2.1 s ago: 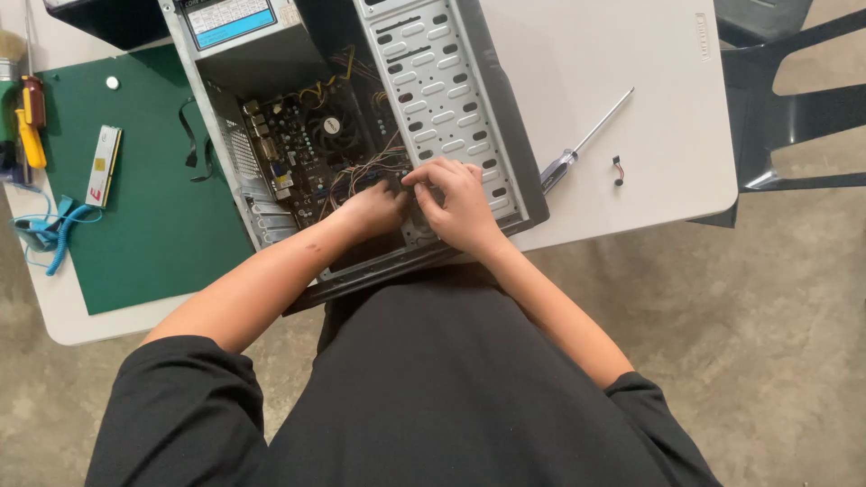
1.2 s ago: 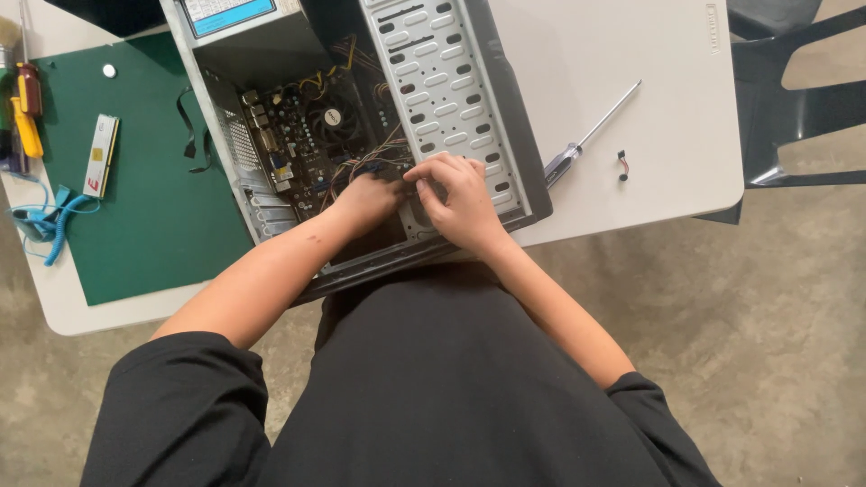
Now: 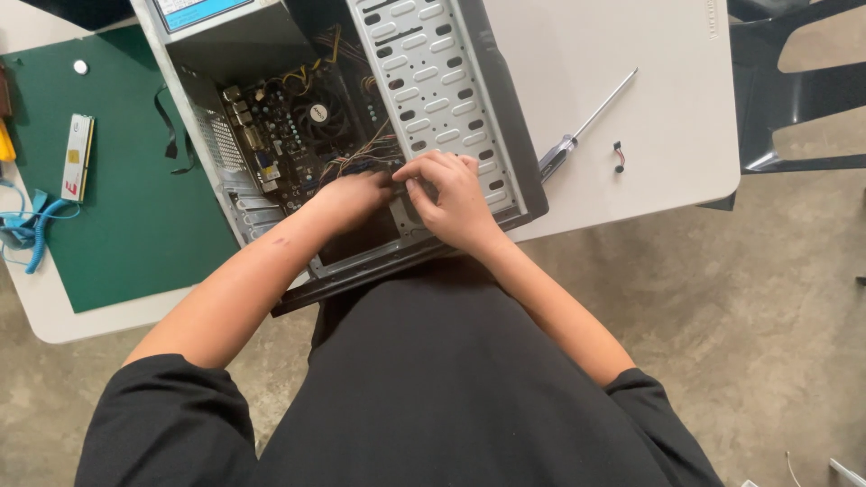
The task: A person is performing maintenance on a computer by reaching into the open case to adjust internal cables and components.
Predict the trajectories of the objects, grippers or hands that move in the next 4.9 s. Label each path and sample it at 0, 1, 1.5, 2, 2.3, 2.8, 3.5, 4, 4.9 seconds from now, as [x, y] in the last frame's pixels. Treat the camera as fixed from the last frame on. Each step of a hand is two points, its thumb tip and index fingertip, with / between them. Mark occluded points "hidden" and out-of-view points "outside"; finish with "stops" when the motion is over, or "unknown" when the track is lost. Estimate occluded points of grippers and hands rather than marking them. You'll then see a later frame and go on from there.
left hand: [379, 207]/[383, 201] [390, 197]/[390, 201] [393, 194]/[393, 186] [402, 196]/[400, 189] [394, 193]/[395, 192] [383, 188]/[381, 189] [387, 190]/[388, 189] [389, 193]/[387, 195] [253, 193]/[232, 159]
right hand: [409, 180]/[396, 178] [410, 179]/[397, 177] [407, 185]/[396, 179] [411, 182]/[399, 176] [411, 183]/[399, 177] [411, 185]/[401, 179] [409, 185]/[399, 180] [411, 184]/[400, 180] [439, 187]/[420, 170]

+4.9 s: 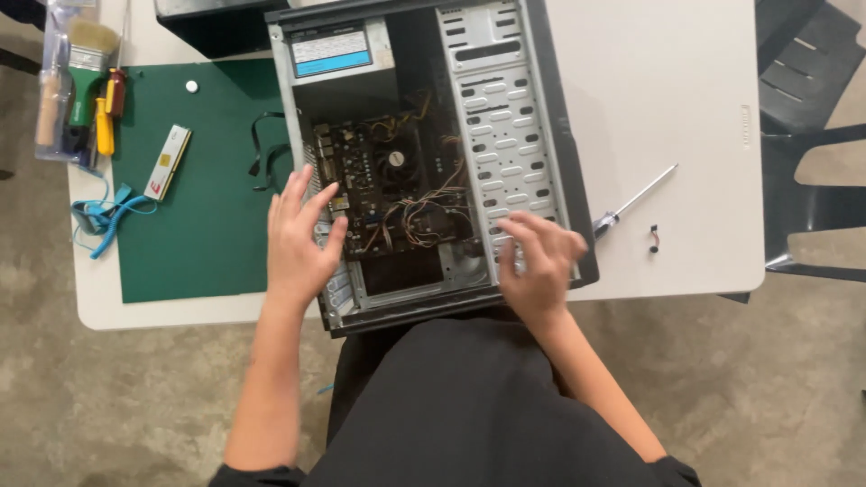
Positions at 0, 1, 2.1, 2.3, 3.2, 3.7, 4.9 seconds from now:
open desktop computer case: [433, 160] [425, 156] [411, 155] [407, 156] [431, 162] [442, 166] [442, 166]
left hand: [345, 220]/[336, 188] [324, 244]/[333, 211] [320, 246]/[335, 232] [333, 255]/[343, 241] [324, 286]/[347, 265] [465, 301]/[481, 293] [436, 308]/[453, 295]
right hand: [509, 240]/[498, 224] [527, 227]/[555, 189] [553, 221]/[578, 204] [558, 210]/[582, 191] [564, 233]/[590, 216] [568, 233]/[595, 215] [578, 240]/[605, 225]

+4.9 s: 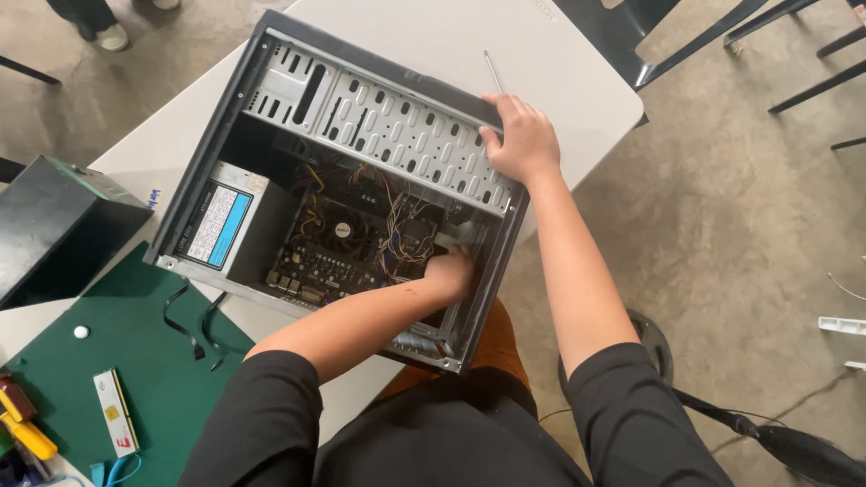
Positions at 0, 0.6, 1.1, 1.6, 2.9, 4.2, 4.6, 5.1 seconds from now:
bundle of multicolored internal wires: [403, 237] [403, 237] [403, 237] [403, 237] [414, 236] [424, 221] stops
left hand: [462, 280]/[460, 259] [441, 326]/[468, 298] [456, 308]/[469, 280] [477, 265]/[478, 241] [428, 253]/[427, 249] [424, 210]/[429, 212] [416, 216]/[425, 219] [408, 220]/[417, 226]
right hand: [483, 129]/[484, 100] [482, 136]/[482, 105] [481, 144]/[482, 114] [481, 145]/[480, 114] [487, 156]/[476, 139] [456, 233]/[460, 235] stops

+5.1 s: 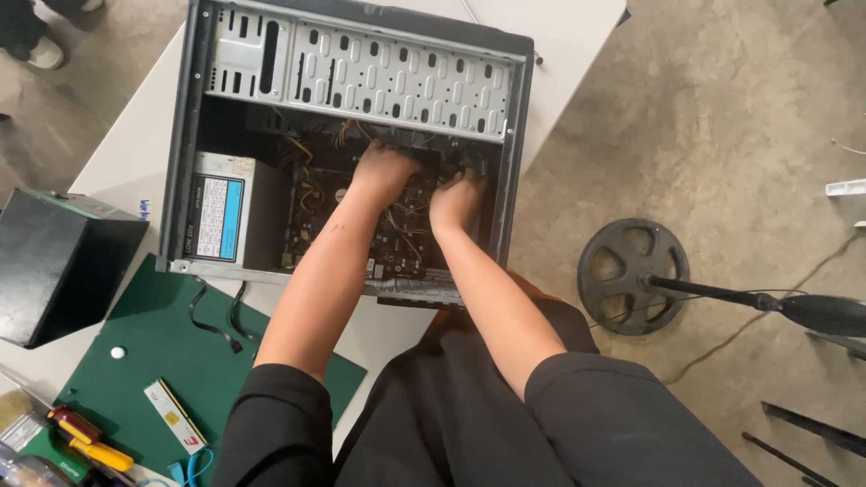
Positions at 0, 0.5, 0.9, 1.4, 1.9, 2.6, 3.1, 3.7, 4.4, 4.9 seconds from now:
bundle of multicolored internal wires: [421, 170] [428, 173] [428, 175] [426, 180] [430, 180] [429, 179] [430, 186] [434, 179] stops
left hand: [404, 172]/[415, 176] [409, 174]/[417, 177] [410, 175]/[415, 177] [405, 179]/[417, 179] [407, 181]/[418, 181] [405, 182]/[414, 184] [410, 182]/[414, 187] [428, 193]/[430, 161] [420, 192]/[439, 150] [411, 189]/[437, 151]

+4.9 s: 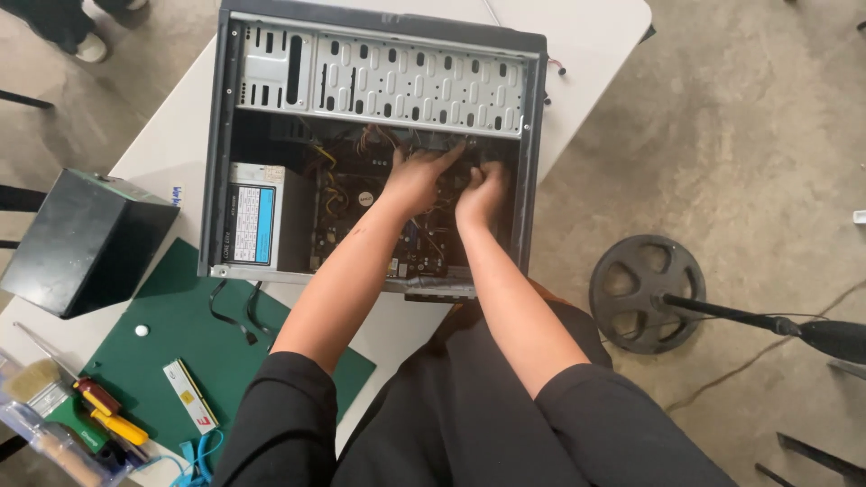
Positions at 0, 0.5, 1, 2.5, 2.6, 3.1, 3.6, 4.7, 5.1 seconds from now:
bundle of multicolored internal wires: [449, 173] [453, 176] [450, 168] [448, 174] [447, 173] [415, 173] [415, 161] [409, 156] [406, 155]
left hand: [436, 184]/[459, 145] [436, 181]/[468, 139] [437, 174]/[460, 148] [460, 169]/[452, 165] [465, 168]/[452, 163] [423, 199]/[412, 180] [419, 201]/[413, 182] stops
right hand: [474, 169]/[480, 167] [478, 172]/[479, 156] [474, 171]/[477, 159] [465, 172]/[465, 169] [468, 171]/[464, 166] [434, 165]/[433, 168] [431, 150]/[429, 156] [423, 153]/[418, 153] [424, 156]/[420, 156]

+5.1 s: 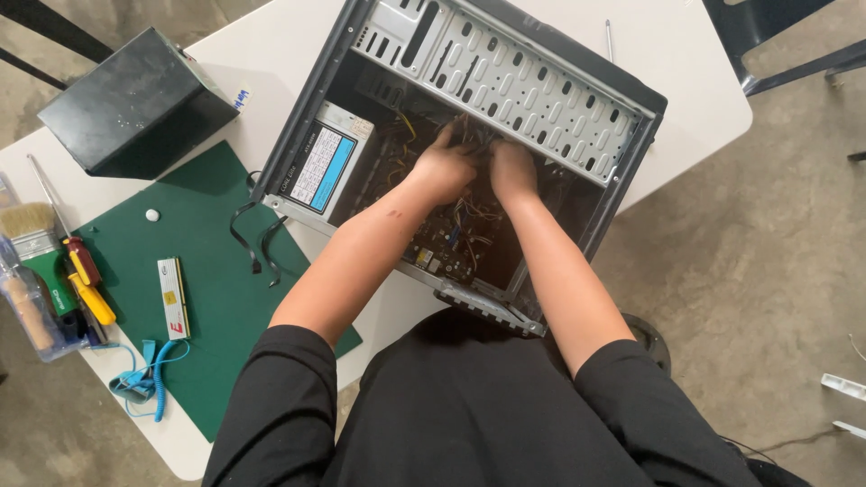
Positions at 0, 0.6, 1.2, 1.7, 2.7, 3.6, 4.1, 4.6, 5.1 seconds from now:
bundle of multicolored internal wires: [478, 152] [479, 152] [479, 152] [479, 156] [486, 186] [498, 200] [496, 211] [493, 211] [521, 214]
left hand: [468, 194]/[472, 178] [468, 192]/[472, 177] [468, 192]/[472, 176] [472, 193]/[478, 175] [491, 193]/[494, 180] [528, 144]/[535, 140] [532, 146]/[539, 144] [521, 148]/[528, 148] [500, 224]/[509, 203]
right hand: [495, 160]/[490, 158] [494, 156]/[489, 156] [494, 158]/[490, 158] [486, 151]/[485, 147] [511, 277]/[507, 239] [615, 167]/[624, 124] stops

